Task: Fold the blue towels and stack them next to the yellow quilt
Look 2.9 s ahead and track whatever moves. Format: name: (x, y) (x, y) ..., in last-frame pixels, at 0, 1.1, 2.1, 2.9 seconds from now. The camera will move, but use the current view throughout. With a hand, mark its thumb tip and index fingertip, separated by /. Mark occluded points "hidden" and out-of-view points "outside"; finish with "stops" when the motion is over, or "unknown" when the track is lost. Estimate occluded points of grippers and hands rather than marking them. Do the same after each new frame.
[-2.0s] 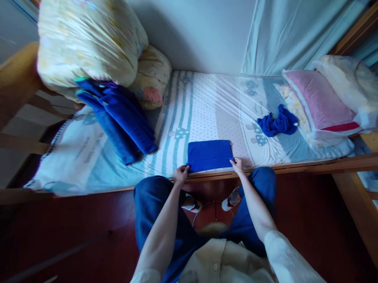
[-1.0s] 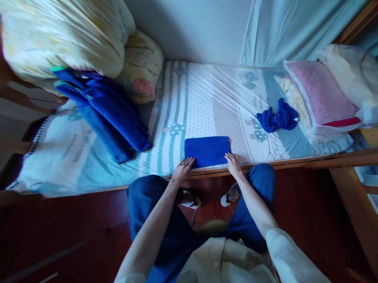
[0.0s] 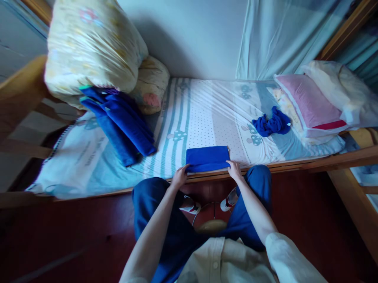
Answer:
left hand: (184, 173)/(190, 164) (185, 165)/(185, 167) (197, 169)/(195, 161) (188, 174)/(195, 165)

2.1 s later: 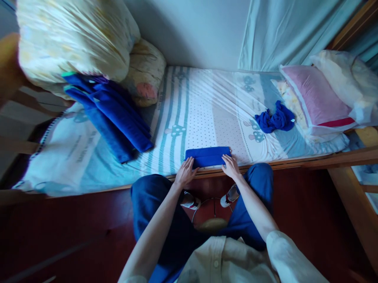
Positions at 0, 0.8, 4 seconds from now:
left hand: (197, 167)/(195, 158) (188, 171)/(194, 162) (193, 152)/(191, 162)
right hand: (222, 163)/(219, 155) (228, 163)/(222, 158) (227, 155)/(229, 157)

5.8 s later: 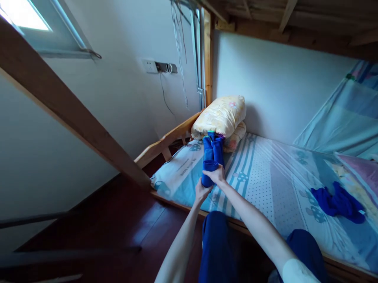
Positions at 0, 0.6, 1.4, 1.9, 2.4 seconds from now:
left hand: (212, 185)/(207, 181) (210, 186)/(205, 181) (209, 193)/(205, 183) (257, 224)/(255, 209) (250, 221)/(251, 205)
right hand: (201, 170)/(206, 167) (199, 171)/(204, 168) (224, 182)/(232, 173) (304, 215)/(304, 211) unknown

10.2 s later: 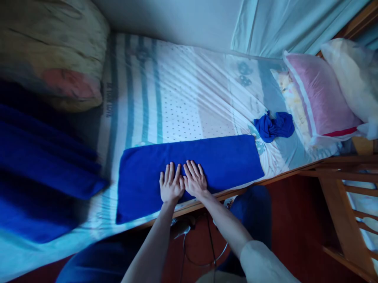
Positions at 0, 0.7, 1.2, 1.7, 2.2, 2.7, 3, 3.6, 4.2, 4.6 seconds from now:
left hand: (182, 177)/(180, 164) (183, 177)/(180, 164) (182, 176)/(181, 163) (182, 176)/(180, 163) (142, 189)/(142, 174) (188, 173)/(190, 159) (158, 160)/(152, 148) (182, 174)/(178, 162) stops
right hand: (184, 177)/(184, 164) (242, 160)/(244, 149) (241, 158)/(245, 148) (189, 170)/(192, 157) (190, 170)/(193, 156) (191, 170)/(192, 157) (190, 170)/(192, 157) (190, 171)/(192, 157) (225, 151)/(226, 140) (243, 142)/(247, 134)

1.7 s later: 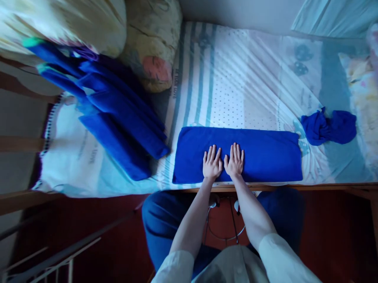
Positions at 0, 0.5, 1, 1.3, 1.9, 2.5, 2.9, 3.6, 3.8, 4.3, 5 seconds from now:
blue towel: (239, 155) (239, 155) (239, 155) (239, 155) (239, 155) (239, 155) (239, 155) (239, 155) (239, 155) (239, 155) (252, 159)
left hand: (220, 159)/(220, 148) (190, 162)/(191, 150) (225, 158)/(229, 146) (203, 141)/(200, 130) (220, 158)/(219, 146) (220, 157)/(219, 144) (220, 157)/(219, 144) (220, 157)/(219, 144) (220, 158)/(219, 144) (220, 157)/(219, 144) (242, 139)/(243, 135)
right hand: (226, 156)/(231, 144) (227, 156)/(231, 144) (228, 156)/(231, 144) (227, 156)/(231, 144) (227, 157)/(230, 145) (262, 145)/(265, 134) (283, 140)/(289, 131) (266, 159)/(264, 157) (243, 182)/(241, 188) (239, 178)/(239, 184) (241, 179)/(242, 186)

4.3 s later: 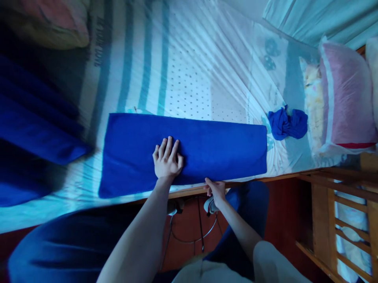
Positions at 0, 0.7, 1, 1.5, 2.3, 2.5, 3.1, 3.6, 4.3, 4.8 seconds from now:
blue towel: (190, 153) (202, 152) (201, 152) (206, 153) (224, 193) (229, 200) (223, 228) (215, 253) (213, 132) (201, 153)
left hand: (181, 154)/(178, 138) (209, 131)/(210, 127) (206, 125)/(208, 126) (210, 122)/(213, 123) (194, 203)/(189, 172) unknown
right hand: (205, 177)/(205, 184) (206, 179)/(208, 186) (208, 179)/(207, 187) (213, 195)/(211, 201) (280, 224)/(269, 208) (322, 242)/(306, 210) outside/(347, 249) outside/(329, 245) (293, 174)/(289, 159) (228, 187)/(228, 184)

